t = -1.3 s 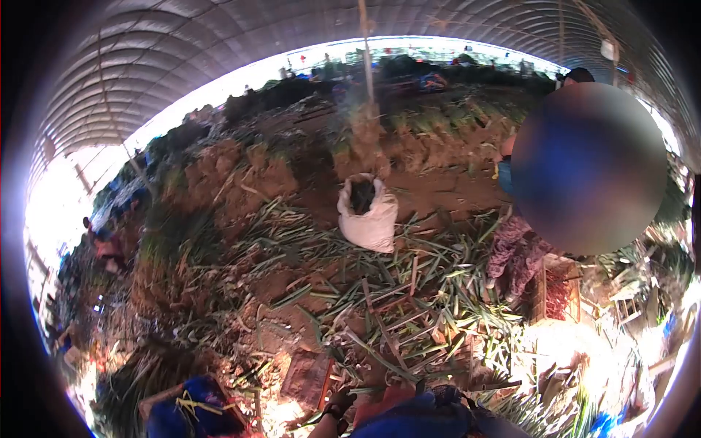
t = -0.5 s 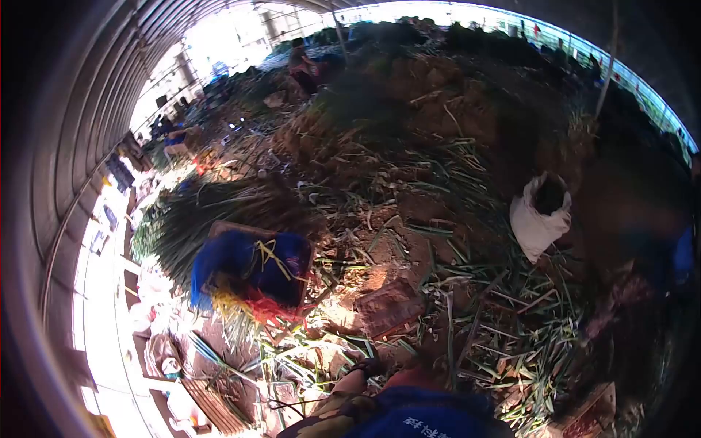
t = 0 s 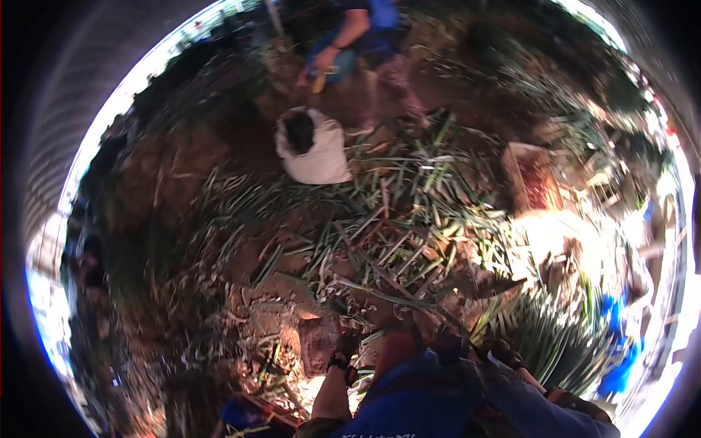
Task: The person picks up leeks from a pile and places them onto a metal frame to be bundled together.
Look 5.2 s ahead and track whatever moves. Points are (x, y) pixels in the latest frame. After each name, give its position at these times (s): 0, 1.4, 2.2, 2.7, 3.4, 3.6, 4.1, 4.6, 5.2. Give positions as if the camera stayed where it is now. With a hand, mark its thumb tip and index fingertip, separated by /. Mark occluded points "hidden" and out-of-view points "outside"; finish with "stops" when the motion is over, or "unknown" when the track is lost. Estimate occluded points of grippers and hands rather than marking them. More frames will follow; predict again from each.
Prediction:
metal bundling frame: (400, 268) (437, 266) (419, 265) (412, 265) (411, 262) (411, 262) (412, 267) (402, 263) (401, 257)
left hand: (361, 336)/(360, 333) (392, 261)/(387, 262) (389, 266)/(384, 267) (391, 264)/(386, 266) (393, 263)/(390, 265) (393, 262)/(390, 264) (392, 262)/(385, 265) (388, 266)/(382, 264) (509, 322)/(507, 317)
right hand: (481, 352)/(481, 350) (506, 287)/(504, 293) (485, 320)/(484, 323) (470, 320)/(471, 326) (466, 313)/(465, 317) (463, 318)/(462, 320) (454, 309)/(453, 310) (484, 282)/(477, 283) (531, 230)/(523, 228)

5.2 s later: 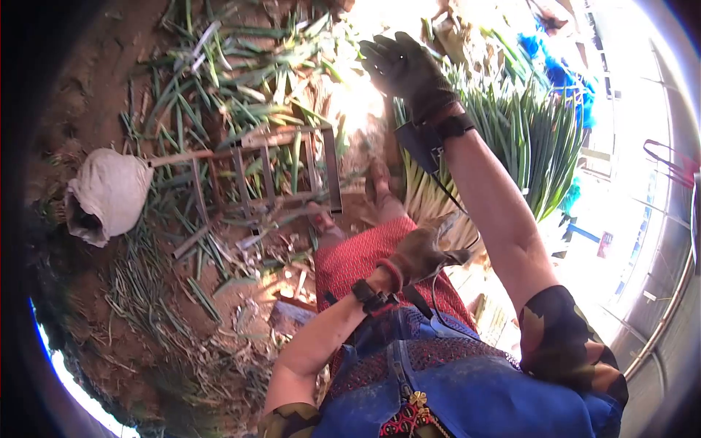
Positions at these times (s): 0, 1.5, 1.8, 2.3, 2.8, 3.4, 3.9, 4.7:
left hand: (466, 256)/(452, 217) (540, 331)/(529, 306) (335, 292)/(329, 260) (287, 314)/(286, 306) (297, 325)/(296, 318) (267, 359)/(270, 354) (241, 346)/(245, 342) (266, 274)/(270, 269)
right hand: (393, 38)/(373, 40) (540, 143)/(521, 126) (499, 281)/(500, 276) (438, 329)/(442, 325) (472, 214)/(468, 210) (300, 258)/(303, 246) (324, 269)/(331, 258) (418, 324)/(418, 322)

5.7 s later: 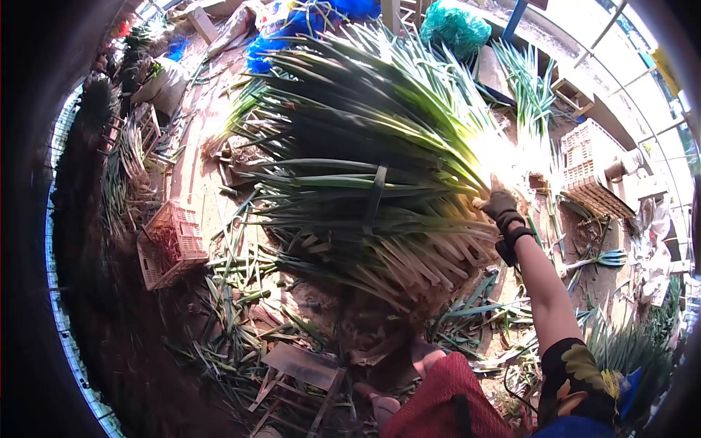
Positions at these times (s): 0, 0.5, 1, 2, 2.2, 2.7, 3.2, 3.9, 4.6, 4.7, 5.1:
bunch of leeks: (383, 175) (383, 175) (383, 175) (391, 183) (391, 184) (388, 215) (336, 258) (311, 337) stops
long straight leek: hidden hidden hidden hidden hidden hidden (407, 223) (407, 223) (375, 271) (376, 269) (317, 307)
left hand: (353, 391)/(356, 387) (357, 386)/(360, 382) (356, 387)/(358, 383) (405, 229)/(410, 229) (405, 227)/(408, 226) (404, 267)/(406, 265) (348, 310)/(351, 303) (313, 433)/(313, 428) (309, 424)/(307, 419) (314, 426)/(310, 419) (311, 429)/(302, 423)
right hand: (475, 204)/(495, 175) (464, 201)/(479, 167) (456, 200)/(470, 179) (477, 145)/(484, 142) (476, 149)/(482, 148) (456, 203)/(454, 199) (377, 289)/(384, 275) (394, 361)/(401, 353) (372, 302)/(379, 294) (372, 303)/(376, 297) (341, 358)/(342, 352)

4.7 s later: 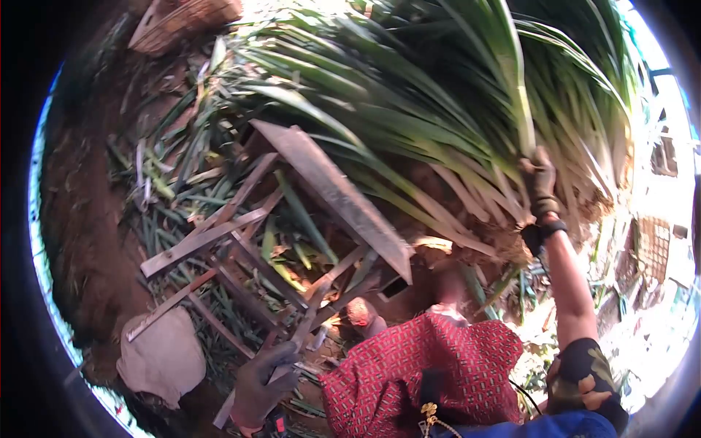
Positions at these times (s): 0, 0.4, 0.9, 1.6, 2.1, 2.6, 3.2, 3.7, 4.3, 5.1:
long straight leek: (524, 120) (490, 78) (202, 349) hidden hidden (230, 242) stops
slender leek: hidden hidden hidden hidden hidden (519, 148) (508, 165) (497, 164) (519, 199) (584, 326)
thick leek with bushy roots: hidden hidden hidden hidden hidden hidden (501, 164) (488, 168) (525, 189) (576, 308)
left hand: (297, 374)/(290, 350) (290, 383)/(273, 359) (209, 380)/(180, 373) (236, 263)/(217, 244) (241, 300)/(229, 284) (229, 331)/(221, 318) (247, 345)/(240, 331) (264, 364)/(258, 350) (236, 393)/(230, 378) (543, 382)/(547, 376)
right hand: (518, 155)/(526, 150) (523, 194)/(540, 177) (233, 371)/(217, 366) (535, 226)/(542, 213) (520, 173)/(530, 156) (550, 151)/(558, 144) (510, 176)/(516, 163) (494, 185)/(508, 180) (521, 224)/(516, 223) (609, 314)/(592, 312)

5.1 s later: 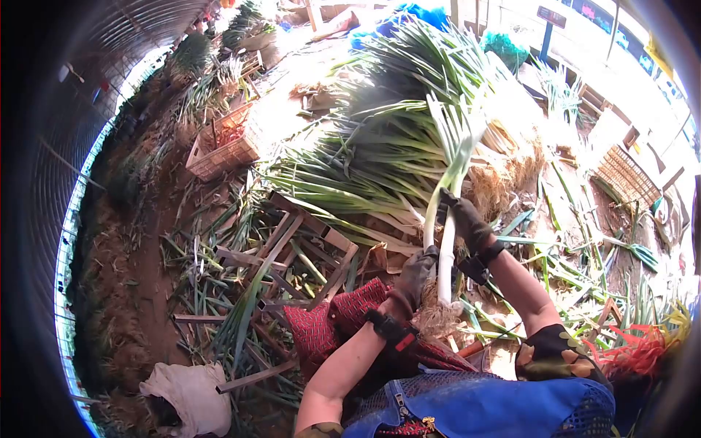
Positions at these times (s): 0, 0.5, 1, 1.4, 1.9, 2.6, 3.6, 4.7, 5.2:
slender leek: (449, 214) (462, 227) (451, 218) (266, 240) (242, 276) (232, 278) (252, 271) (255, 274) (244, 277)
thick leek with bushy roots: (433, 208) (436, 220) (432, 222) (303, 226) (259, 290) (288, 312) (288, 312) (288, 312) (295, 305)
left hand: (433, 256)/(441, 255) (433, 273)/(441, 275) (449, 300)/(450, 290) (278, 237)/(286, 210) (238, 288)/(237, 281) (238, 299)/(222, 280) (256, 303)/(248, 287) (256, 301)/(256, 289) (281, 326)/(281, 315)
right hand: (442, 188)/(438, 199) (456, 210)/(446, 213) (441, 209)/(429, 215) (300, 258)/(298, 252) (262, 280)/(254, 268) (267, 279)/(255, 271) (266, 265)/(263, 265) (289, 228)/(292, 235) (311, 291)/(304, 285)

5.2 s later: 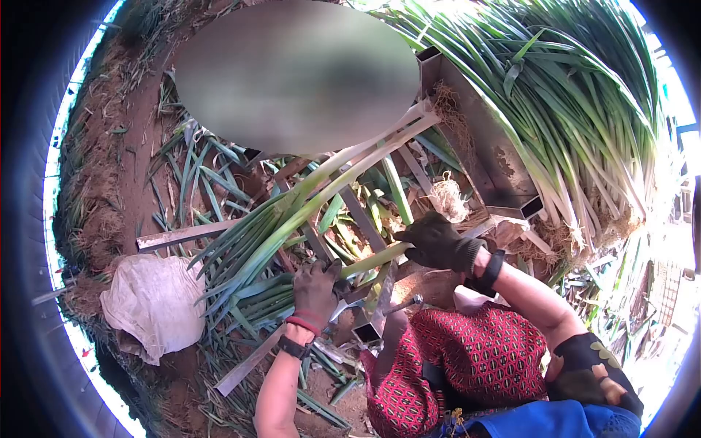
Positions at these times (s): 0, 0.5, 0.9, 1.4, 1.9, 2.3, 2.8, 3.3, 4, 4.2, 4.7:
thick leek with bushy roots: (370, 263) (351, 276) (338, 221) (345, 218) (338, 257) (531, 135) (531, 160) hidden hidden hidden hidden
curved leek: hidden hidden hidden hidden hidden hidden hidden (536, 183) (554, 146) (625, 150) (626, 152)
left hand: (332, 287)/(336, 268) (318, 301)/(312, 275) (304, 243)/(300, 226) (323, 246)/(315, 217) (255, 324)/(204, 308) (351, 323)/(348, 306) (352, 308)/(336, 280) (395, 284)/(393, 269) (397, 282)/(396, 270) (395, 282)/(394, 269) (389, 283)/(389, 271)
right hand: (408, 251)/(400, 236) (408, 248)/(394, 235) (396, 186)/(385, 174) (406, 195)/(393, 184) (366, 243)/(363, 226) (539, 165)/(550, 150) (552, 198)/(557, 183) (544, 196)/(549, 194) (555, 167)/(556, 161) (610, 153)/(610, 157) (612, 154)/(616, 162)

